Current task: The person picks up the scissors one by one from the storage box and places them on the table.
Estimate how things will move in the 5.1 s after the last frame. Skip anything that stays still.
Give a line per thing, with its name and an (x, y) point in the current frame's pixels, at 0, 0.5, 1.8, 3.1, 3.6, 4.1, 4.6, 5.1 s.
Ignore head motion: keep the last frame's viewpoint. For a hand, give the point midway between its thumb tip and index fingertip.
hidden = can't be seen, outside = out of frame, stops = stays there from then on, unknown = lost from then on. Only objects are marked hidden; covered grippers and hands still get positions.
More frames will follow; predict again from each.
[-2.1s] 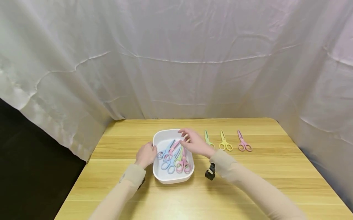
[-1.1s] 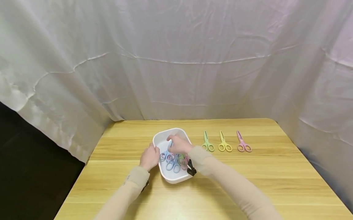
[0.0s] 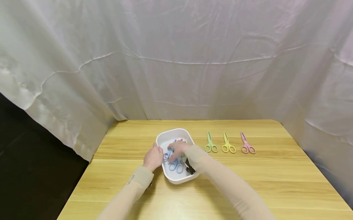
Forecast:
blue scissors: (168, 154) (169, 154) (174, 151) (178, 149) (178, 147) (178, 145) stops
right hand: (169, 155) (170, 157) (172, 157) (176, 154) (176, 153) (176, 150) stops

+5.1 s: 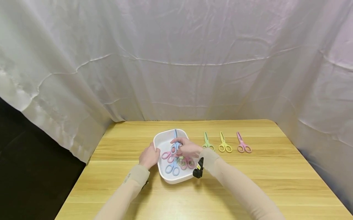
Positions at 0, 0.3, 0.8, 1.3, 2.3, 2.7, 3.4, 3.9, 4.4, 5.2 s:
blue scissors: (177, 143) (178, 141) (180, 138) (181, 138) (187, 140) (190, 141) (201, 142) (208, 143) (216, 145) (230, 145)
right hand: (175, 149) (175, 147) (178, 144) (178, 143) (187, 137) (191, 138) (202, 139) (209, 141) (217, 142) (231, 143)

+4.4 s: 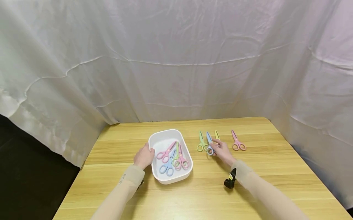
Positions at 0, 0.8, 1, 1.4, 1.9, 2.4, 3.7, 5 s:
blue scissors: (211, 144) (224, 143) (228, 142) (237, 138) (247, 135) (253, 137) stops
right hand: (212, 141) (225, 141) (229, 140) (237, 136) (249, 135) (255, 137) (256, 140) (259, 141)

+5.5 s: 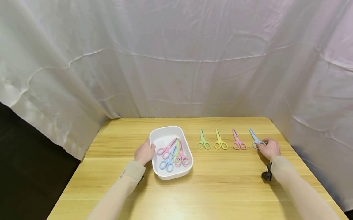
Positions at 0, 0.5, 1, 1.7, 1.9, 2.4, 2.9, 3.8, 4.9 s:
right hand: (261, 142) (261, 142) (260, 142) (253, 134) (247, 131) (233, 127) (221, 126) (194, 130) (169, 136)

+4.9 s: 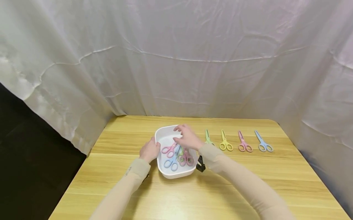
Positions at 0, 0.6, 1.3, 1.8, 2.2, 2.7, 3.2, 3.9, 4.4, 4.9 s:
right hand: (175, 135) (167, 143) (167, 148) (167, 148) (167, 149) (166, 151) (166, 151) (166, 147) stops

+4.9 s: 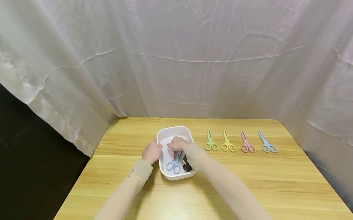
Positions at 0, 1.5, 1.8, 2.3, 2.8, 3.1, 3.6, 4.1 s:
pink scissors: (174, 150) (174, 143) (174, 141) (175, 140) (178, 139) (181, 140) (185, 140) (190, 142)
right hand: (171, 149) (173, 141) (173, 137) (175, 134) (178, 135) (180, 135) (184, 136) (190, 138)

